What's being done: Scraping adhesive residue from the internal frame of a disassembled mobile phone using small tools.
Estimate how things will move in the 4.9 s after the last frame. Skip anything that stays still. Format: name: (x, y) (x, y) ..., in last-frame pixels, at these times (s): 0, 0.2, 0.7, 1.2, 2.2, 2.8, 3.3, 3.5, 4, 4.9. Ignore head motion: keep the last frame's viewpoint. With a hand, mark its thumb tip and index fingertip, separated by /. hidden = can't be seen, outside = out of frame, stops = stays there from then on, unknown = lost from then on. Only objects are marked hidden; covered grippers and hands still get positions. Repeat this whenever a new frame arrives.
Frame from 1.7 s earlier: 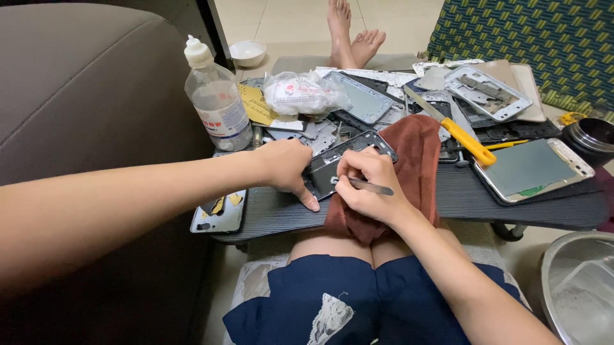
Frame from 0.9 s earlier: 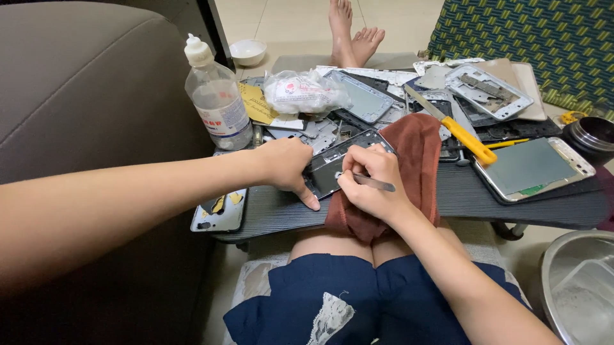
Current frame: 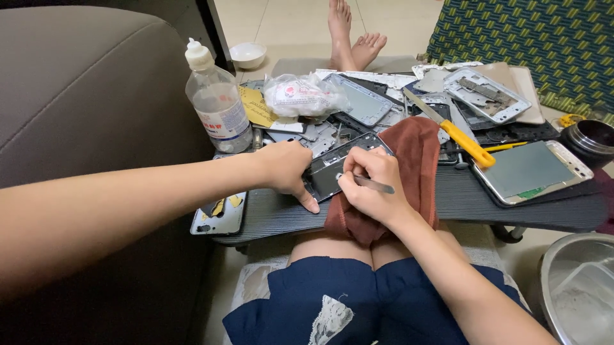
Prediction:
metal tweezers: (370, 184) (371, 183) (372, 178) (370, 178) (372, 172) (371, 172) (369, 174) (370, 173) stops
small white cotton wad: (339, 176) (338, 178) (344, 169) (342, 167) (349, 158) (350, 157) (345, 158) (349, 156) stops
right hand: (349, 175)/(350, 179) (349, 174)/(348, 178) (353, 169)/(352, 171) (350, 167)/(349, 169) (358, 160)/(356, 161) (358, 159)/(355, 159) (353, 159)/(351, 161) (357, 158)/(355, 158) stops

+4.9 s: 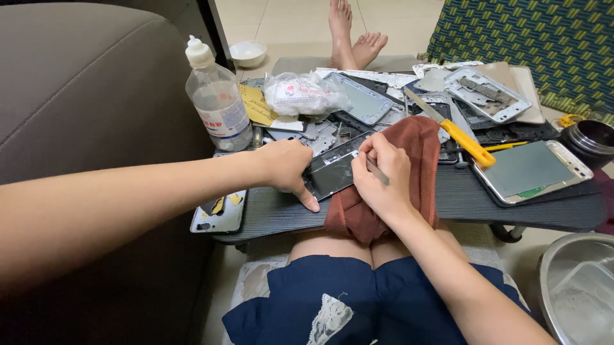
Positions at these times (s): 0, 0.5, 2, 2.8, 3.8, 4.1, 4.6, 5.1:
metal tweezers: (374, 170) (371, 172) (371, 182) (381, 177) (380, 181) (377, 178) (374, 182) (375, 182)
small white cotton wad: (354, 153) (351, 156) hidden (347, 178) (345, 181) (347, 171) (341, 176) (339, 180)
right hand: (362, 157)/(361, 157) (359, 159)/(357, 160) (353, 173)/(354, 178) (358, 168)/(354, 177) (355, 171)/(353, 179) (357, 166)/(355, 171) (350, 172)/(348, 177) (350, 174)/(346, 179)

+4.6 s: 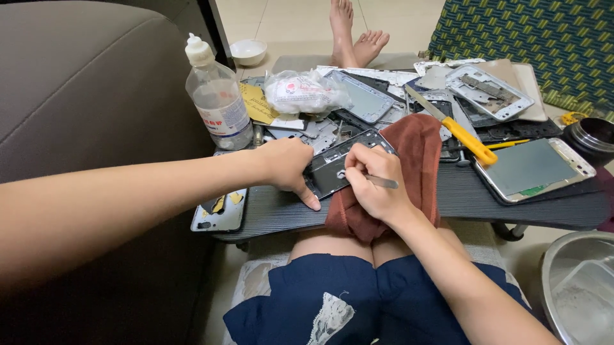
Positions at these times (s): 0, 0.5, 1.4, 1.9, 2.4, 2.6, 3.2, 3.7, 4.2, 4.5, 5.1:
metal tweezers: (375, 180) (376, 180) (370, 181) (366, 181) (360, 184) (367, 183) (366, 183) (381, 174) (388, 174) (387, 172) (379, 178)
small white cotton wad: (342, 174) (340, 178) (333, 178) (333, 171) (323, 179) (330, 180) (330, 179) (348, 162) (357, 163) (359, 161) (350, 167)
right hand: (351, 170)/(349, 175) (351, 173)/(347, 178) (341, 171)/(338, 177) (342, 169)/(336, 172) (335, 177)/(331, 180) (339, 178)/(337, 180) (339, 178)/(334, 180) (359, 159)/(350, 163) (367, 162)/(361, 163) (369, 159)/(365, 160) (359, 166)/(355, 168)

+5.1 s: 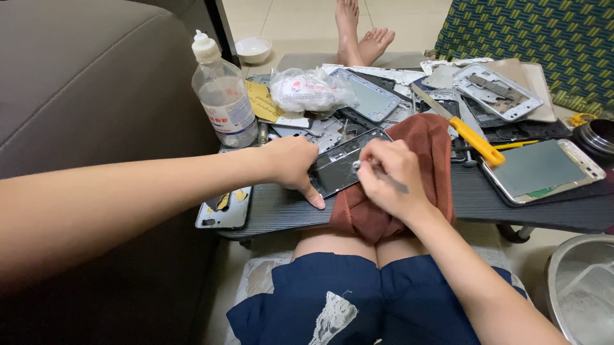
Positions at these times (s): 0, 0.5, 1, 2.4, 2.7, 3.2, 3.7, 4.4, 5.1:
metal tweezers: (386, 177) (384, 178) (393, 170) (418, 155) (405, 163) (402, 167) (401, 169) (413, 166) (407, 162)
small white cotton wad: (356, 166) (356, 164) (367, 154) (385, 140) (371, 148) stops
black phone internal frame: (347, 163) (348, 163) (349, 163) (368, 163) (362, 162) stops
left hand: (323, 210)/(301, 171) (323, 210)/(302, 171) (324, 210)/(302, 171) (392, 171)/(353, 140) (384, 175)/(350, 142) (382, 177)/(350, 142) (380, 178)/(349, 142) (384, 176)/(349, 143) (385, 175)/(349, 143)
right hand: (365, 165)/(361, 166) (365, 162)/(364, 166) (378, 155)/(376, 156) (400, 139)/(397, 134) (383, 149)/(381, 143) (376, 154)/(374, 148) (374, 158)/(370, 155) (385, 157)/(378, 153) (382, 150)/(383, 145)

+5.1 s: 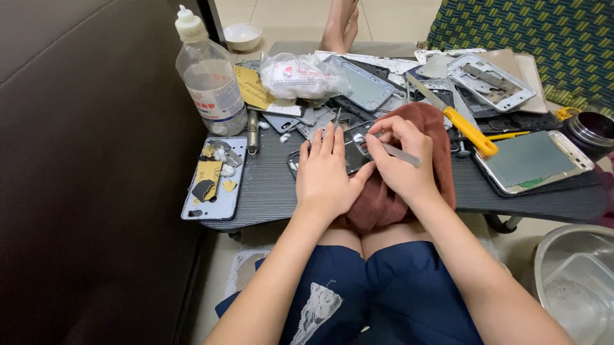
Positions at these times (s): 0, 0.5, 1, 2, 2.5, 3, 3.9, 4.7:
small white cotton wad: (358, 138) (354, 150) (359, 151) (360, 152) (360, 152) (358, 153) (360, 150) (362, 148)
right hand: (370, 138)/(371, 133) (367, 150)/(364, 146) (374, 153)/(366, 150) (376, 153)/(367, 149) (374, 153)/(366, 150) (373, 153)/(366, 151) (375, 151)/(368, 149) (377, 148)/(370, 146)

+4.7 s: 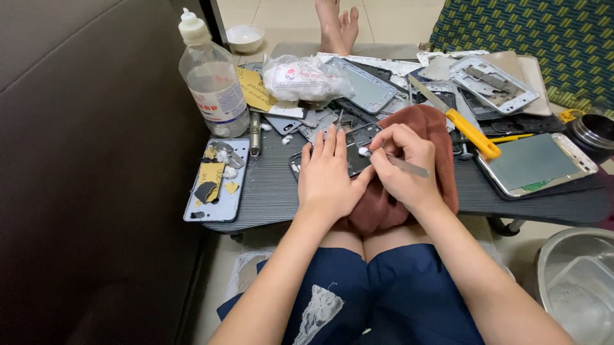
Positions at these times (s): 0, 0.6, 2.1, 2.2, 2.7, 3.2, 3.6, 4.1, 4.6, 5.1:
metal tweezers: (400, 164) (402, 160) (430, 130) (431, 130) (430, 129) (404, 137) (403, 138) (400, 138) (404, 135) hidden
small white cotton wad: (364, 150) (362, 152) (362, 152) (362, 152) (357, 147) (353, 142) (354, 142) (355, 140) (360, 131) hidden
left hand: (372, 168)/(338, 133) (374, 168)/(348, 127) (352, 156)/(344, 151) (354, 158)/(344, 153) (364, 151)/(360, 151) (347, 139)/(350, 143) (346, 138)/(349, 144) (346, 137)/(349, 143) (340, 141)/(349, 139) (359, 153)/(349, 132)
right hand: (379, 151)/(372, 149) (369, 142)/(372, 132) (401, 121)/(397, 129) (403, 121)/(399, 127) (398, 124)/(396, 124) (371, 138)/(374, 128) (368, 139)/(370, 131) (365, 141)/(367, 135) (371, 133)/(372, 132) (258, 141)/(258, 149)

